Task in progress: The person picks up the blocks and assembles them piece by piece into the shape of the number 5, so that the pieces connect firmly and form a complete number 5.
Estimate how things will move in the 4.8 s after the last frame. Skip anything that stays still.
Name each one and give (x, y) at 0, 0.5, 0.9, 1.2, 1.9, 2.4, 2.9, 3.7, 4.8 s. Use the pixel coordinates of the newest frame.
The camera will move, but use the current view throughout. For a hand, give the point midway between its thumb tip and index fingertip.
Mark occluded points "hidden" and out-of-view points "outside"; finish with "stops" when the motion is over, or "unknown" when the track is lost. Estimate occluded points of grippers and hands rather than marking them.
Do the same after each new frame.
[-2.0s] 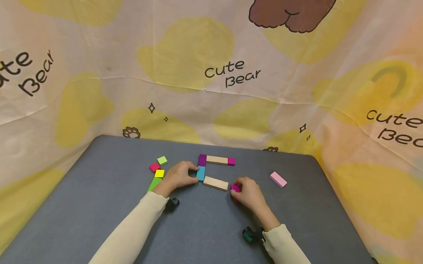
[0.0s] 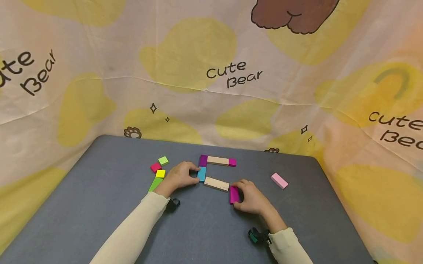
light pink rectangular block: (280, 180) (280, 180) (280, 180) (280, 180) (280, 180) (278, 180) (277, 180) (277, 179) (261, 186)
right hand: (230, 196) (229, 195) (228, 195) (227, 195) (236, 186) (254, 182) (269, 179) (272, 178) (255, 186)

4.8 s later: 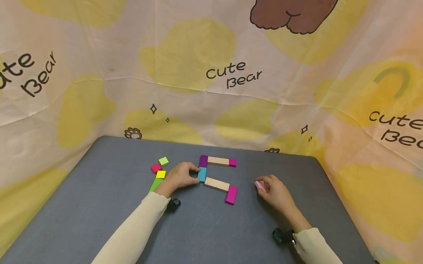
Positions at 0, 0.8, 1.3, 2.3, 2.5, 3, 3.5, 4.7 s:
light pink rectangular block: (261, 186) (247, 200) (236, 206) (227, 212) (227, 215) (226, 214) (225, 212) (223, 210)
right hand: (256, 186) (241, 201) (230, 206) (220, 212) (222, 215) (224, 215) (223, 213) (221, 212)

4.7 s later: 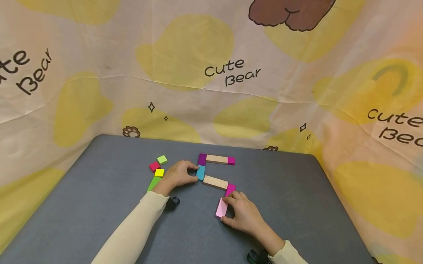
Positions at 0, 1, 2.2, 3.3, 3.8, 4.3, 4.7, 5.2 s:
green rectangular block: (154, 183) (154, 183) (154, 183) (155, 184) (155, 184) (154, 184) (161, 188) (177, 197)
left hand: (196, 174) (191, 175) (154, 182) (152, 186) (152, 186) (151, 186) (159, 188) (176, 199)

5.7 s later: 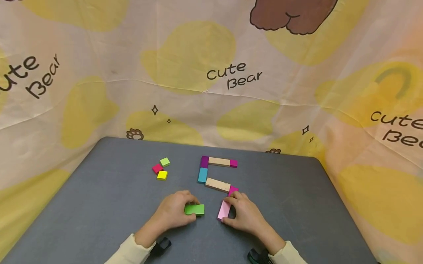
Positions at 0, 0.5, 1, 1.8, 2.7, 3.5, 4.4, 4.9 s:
green rectangular block: (194, 210) (203, 215) (207, 216) stops
small yellow square block: (162, 175) (162, 175) (162, 175) (162, 175) (162, 175) (162, 175) (163, 175) (171, 178)
left hand: (193, 211) (202, 217) (206, 218) (208, 217) (176, 189) (162, 177) (161, 177) (169, 180)

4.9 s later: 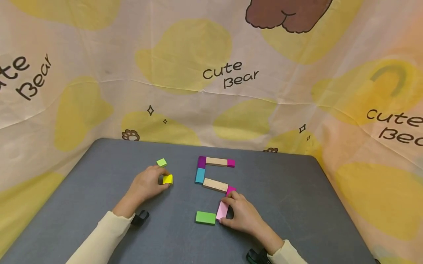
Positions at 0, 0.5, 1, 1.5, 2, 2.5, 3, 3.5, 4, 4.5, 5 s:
small yellow square block: (168, 179) (178, 191) (188, 206) (191, 209) stops
left hand: (166, 181) (176, 194) (187, 208) (191, 211) (190, 212) (189, 208) (170, 186) (154, 173) (151, 171) (151, 172) (155, 177)

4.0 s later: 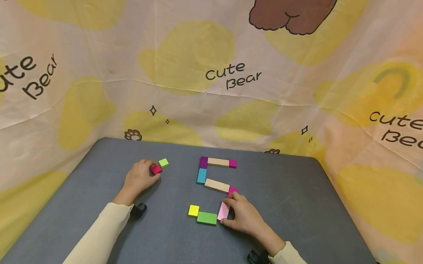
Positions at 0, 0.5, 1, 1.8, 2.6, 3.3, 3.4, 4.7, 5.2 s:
small red square block: (156, 169) (156, 169) (160, 174) (177, 193) (185, 201) stops
left hand: (154, 170) (153, 171) (157, 176) (175, 193) (184, 203) (184, 202) (182, 197) (167, 167) (160, 164)

